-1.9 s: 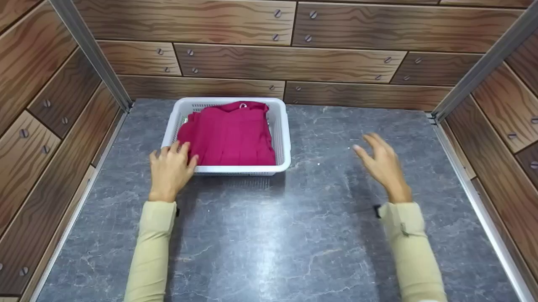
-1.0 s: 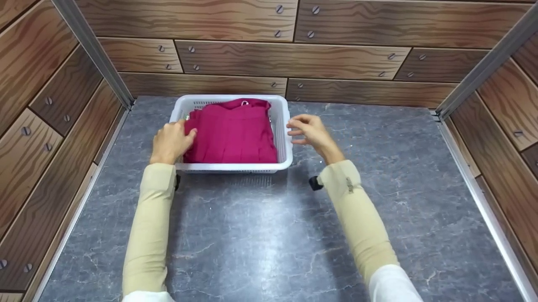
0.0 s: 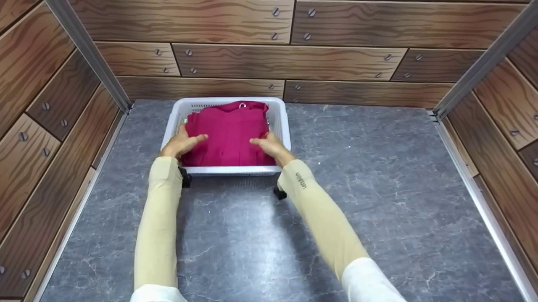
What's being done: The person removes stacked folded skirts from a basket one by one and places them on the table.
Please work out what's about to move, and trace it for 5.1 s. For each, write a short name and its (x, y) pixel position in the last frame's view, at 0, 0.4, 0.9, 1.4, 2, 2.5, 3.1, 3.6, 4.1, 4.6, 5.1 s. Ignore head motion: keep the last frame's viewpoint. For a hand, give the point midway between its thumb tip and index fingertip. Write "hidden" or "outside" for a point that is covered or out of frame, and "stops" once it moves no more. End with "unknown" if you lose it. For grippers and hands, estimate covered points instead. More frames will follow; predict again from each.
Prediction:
left hand: (206, 133) (206, 136) (209, 139) (211, 139) (218, 144) (218, 139) (215, 131) (214, 135) (213, 140) (213, 139) (214, 133)

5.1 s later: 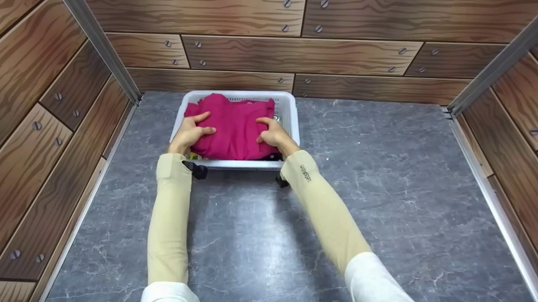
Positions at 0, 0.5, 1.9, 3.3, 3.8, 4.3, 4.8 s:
folded magenta skirt: (233, 128) (239, 114) (331, 107) (340, 129) stops
left hand: (222, 126) (228, 114) (311, 112) (327, 126) (296, 122) (268, 122) (249, 123)
right hand: (267, 135) (278, 121) (366, 117) (366, 120) (328, 117) (301, 115) (287, 121)

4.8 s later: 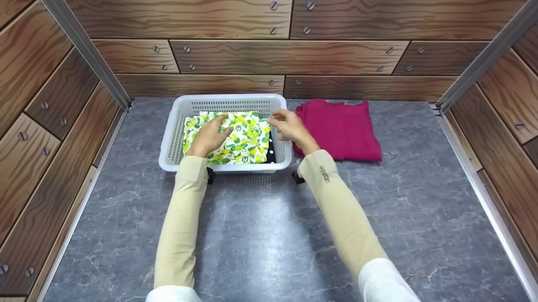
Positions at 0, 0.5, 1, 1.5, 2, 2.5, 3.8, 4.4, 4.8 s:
left hand: (241, 126) (224, 129) (213, 132) (203, 137) (203, 141) (207, 155) (205, 145) (213, 150) (210, 148)
right hand: (278, 122) (270, 130) (266, 136) (265, 143) (262, 146) (263, 152) (269, 153) (262, 150) (265, 151)

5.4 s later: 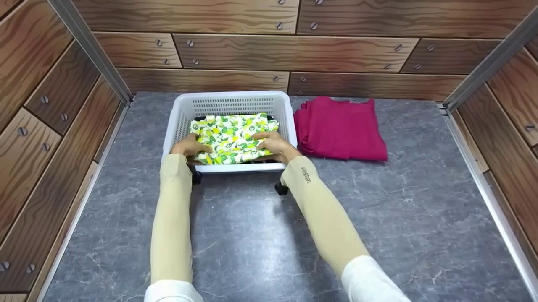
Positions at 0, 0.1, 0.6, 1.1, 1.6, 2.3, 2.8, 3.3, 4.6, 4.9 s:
folded lemon-print skirt: (234, 139) (234, 139) (235, 139) (235, 136) (250, 116) (307, 134) (342, 170) (344, 192) stops
left hand: (214, 145) (215, 144) (220, 138) (217, 138) (231, 123) (281, 141) (315, 176) (319, 197) (314, 197) (314, 198)
right hand: (262, 147) (263, 147) (266, 146) (269, 137) (289, 121) (344, 142) (373, 179) (376, 197) (376, 203) (377, 198)

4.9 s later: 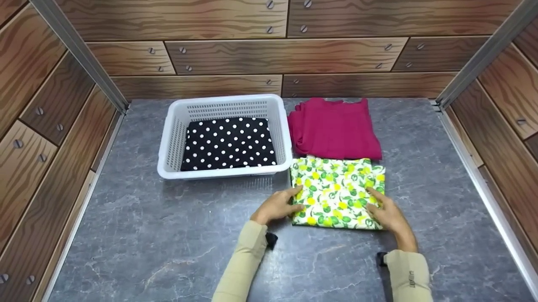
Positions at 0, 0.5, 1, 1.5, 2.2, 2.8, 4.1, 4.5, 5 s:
left hand: (310, 199) (275, 164) (243, 149) (222, 137) (217, 138) (212, 140) (216, 141) (211, 140) (211, 145)
right hand: (374, 196) (344, 152) (293, 136) (270, 129) (263, 136) (261, 142) (259, 151) stops

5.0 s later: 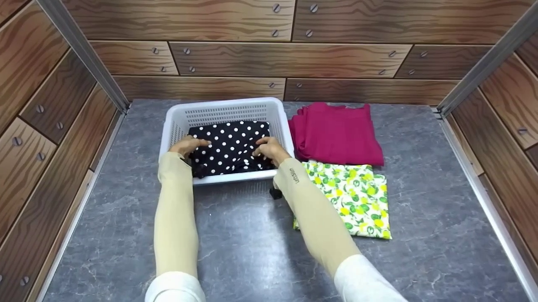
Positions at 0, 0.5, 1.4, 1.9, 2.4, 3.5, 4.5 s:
folded black polka-dot skirt: (230, 148) (229, 148) (230, 150) (228, 145) (239, 131) (295, 136) (374, 164)
left hand: (213, 147) (210, 143) (216, 146) (218, 144) (224, 131) (272, 133) (346, 158)
right hand: (263, 154) (259, 148) (259, 151) (260, 146) (276, 133) (334, 142) (412, 177)

